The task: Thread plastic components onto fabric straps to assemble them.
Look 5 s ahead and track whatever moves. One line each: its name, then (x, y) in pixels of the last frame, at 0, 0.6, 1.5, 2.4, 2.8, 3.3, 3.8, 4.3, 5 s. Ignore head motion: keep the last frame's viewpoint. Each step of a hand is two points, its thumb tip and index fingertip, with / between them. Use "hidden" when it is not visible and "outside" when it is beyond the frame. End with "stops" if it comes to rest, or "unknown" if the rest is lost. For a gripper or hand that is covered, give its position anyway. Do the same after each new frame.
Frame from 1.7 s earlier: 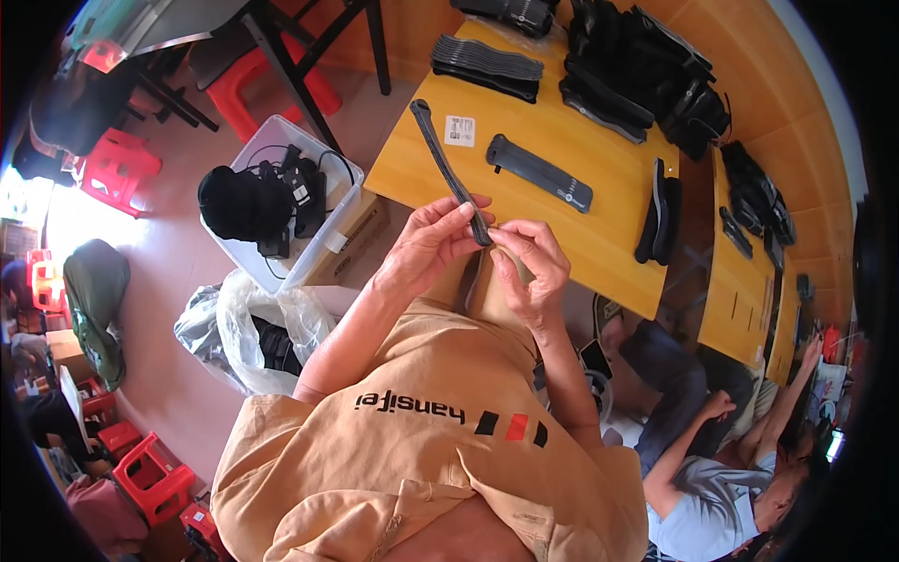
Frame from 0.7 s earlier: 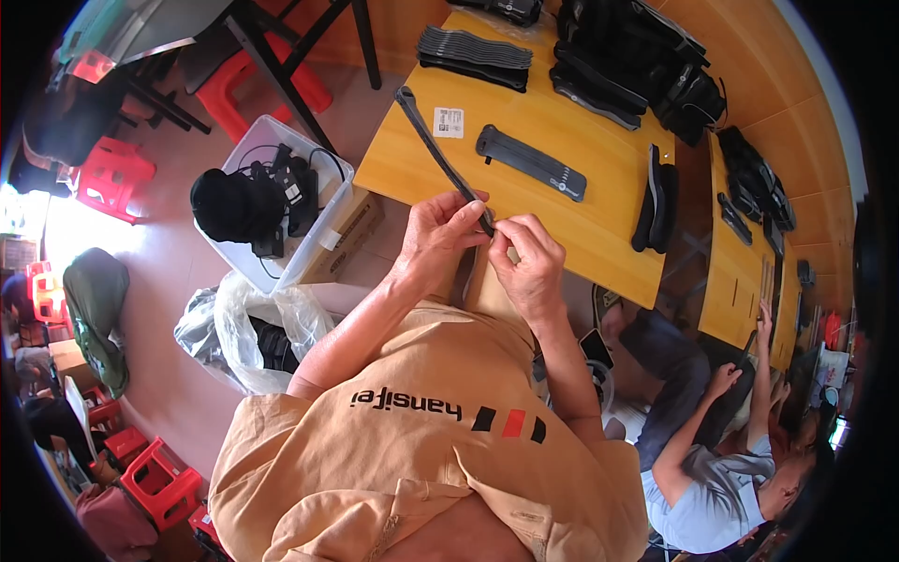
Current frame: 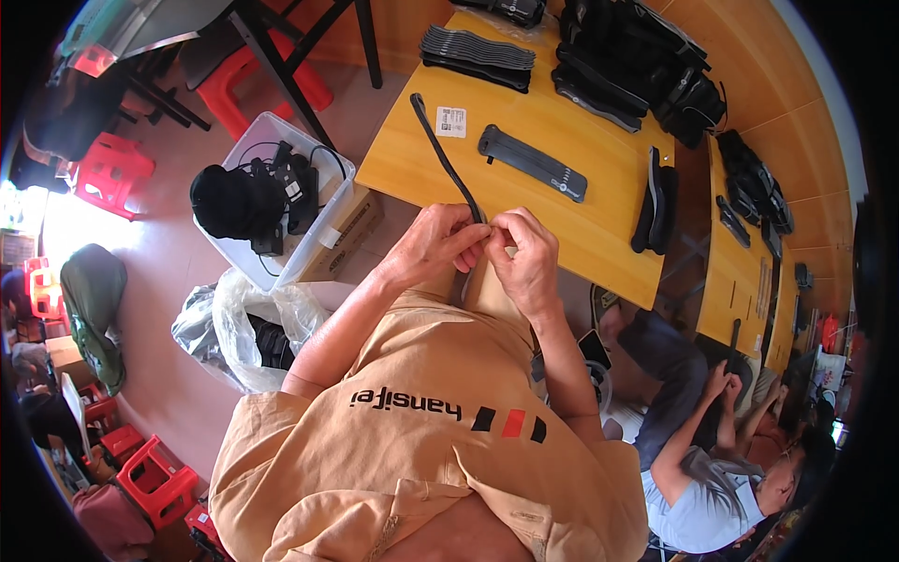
grey hook-and-loop strap bundle: (448, 167) (458, 164) (498, 210) (521, 290) (412, 163) (416, 147) stops
grey strap with white logo: hidden hidden (530, 210) (699, 198) (694, 194) (574, 256) (528, 241) (523, 203) (525, 179)
left hand: (486, 227)/(476, 244) (481, 227)/(471, 245) (478, 262)/(464, 283) (453, 314)/(431, 329) (395, 207)/(392, 228) (428, 179)/(435, 166) (526, 248)/(519, 252) (486, 190)/(481, 194) (479, 157)/(472, 156)
right hand: (494, 230)/(495, 224) (489, 231)/(492, 219) (561, 190)/(551, 195) (733, 183)/(736, 180) (753, 183)/(751, 174) (608, 245)/(603, 235) (573, 263)/(569, 252) (578, 223)/(576, 225) (573, 203)/(576, 204)

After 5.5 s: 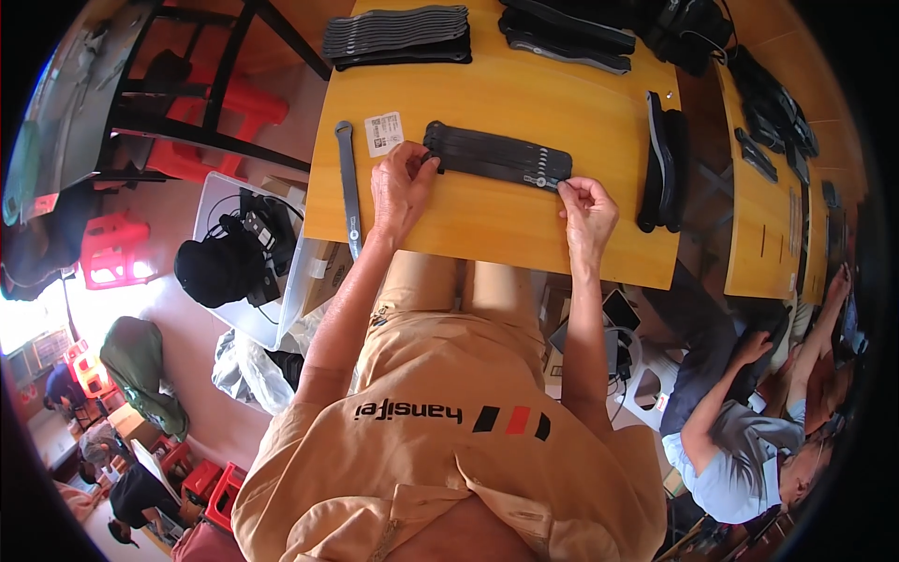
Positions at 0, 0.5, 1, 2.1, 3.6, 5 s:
left hand: (434, 161)/(423, 159) (431, 160)/(421, 159) (430, 159)/(420, 158) (430, 159)/(420, 158) (431, 151)/(417, 148) (468, 171)/(437, 115)
right hand: (562, 182)/(566, 183) (560, 180)/(564, 181) (558, 179)/(562, 181) (558, 179)/(561, 181) (558, 174)/(563, 178) (521, 181)/(559, 147)

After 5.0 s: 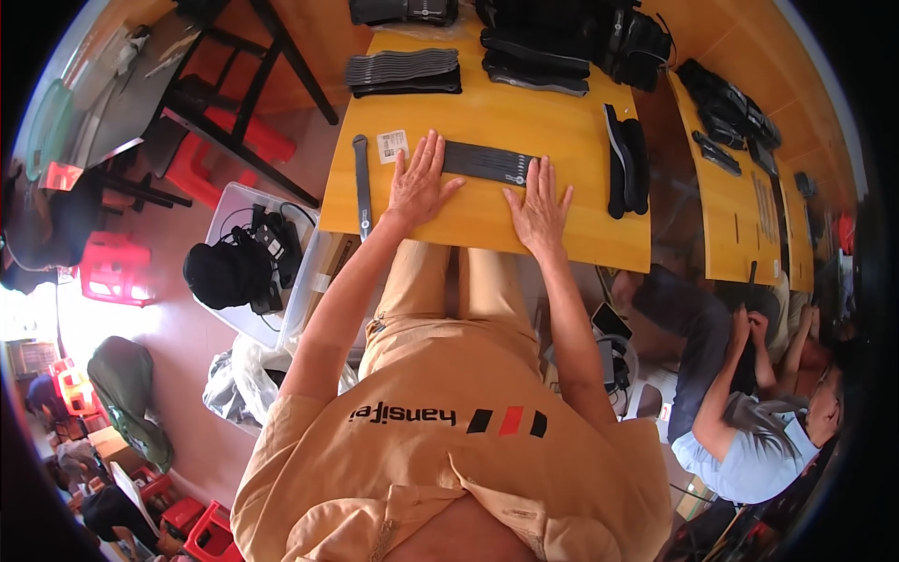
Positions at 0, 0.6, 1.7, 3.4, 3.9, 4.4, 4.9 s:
grey hook-and-loop strap bundle: (362, 185) (362, 185) (386, 194) (379, 202) (381, 205) (390, 200) (393, 192)
left hand: (462, 181)/(437, 136) (327, 246)/(340, 239) (424, 234)/(436, 214) (439, 249)/(435, 259) (442, 247)/(436, 261) (447, 248)/(441, 259) (446, 242)/(438, 267)
right hand: (507, 189)/(537, 160) (390, 241)/(372, 209) (462, 259)/(456, 246) (453, 241)/(447, 237) (452, 246)/(446, 232) (456, 237)/(456, 241) (454, 239)/(455, 245)

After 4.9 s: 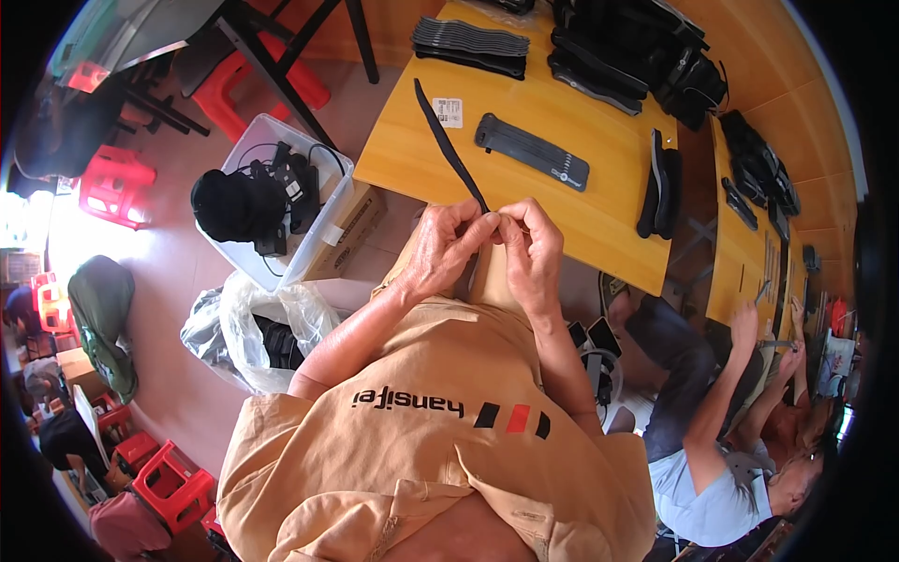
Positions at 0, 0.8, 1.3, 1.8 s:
grey hook-and-loop strap bundle: (451, 155) (488, 187) (503, 268) (386, 196)
grey strap with white logo: hidden hidden (596, 222) (767, 155)
left hand: (492, 217)/(476, 241) (494, 229)/(473, 260) (440, 300)/(401, 313) (346, 252)/(324, 272)
right hand: (501, 216)/(499, 222) (491, 231)/(509, 239) (652, 186)/(645, 218) (755, 179)/(738, 197)

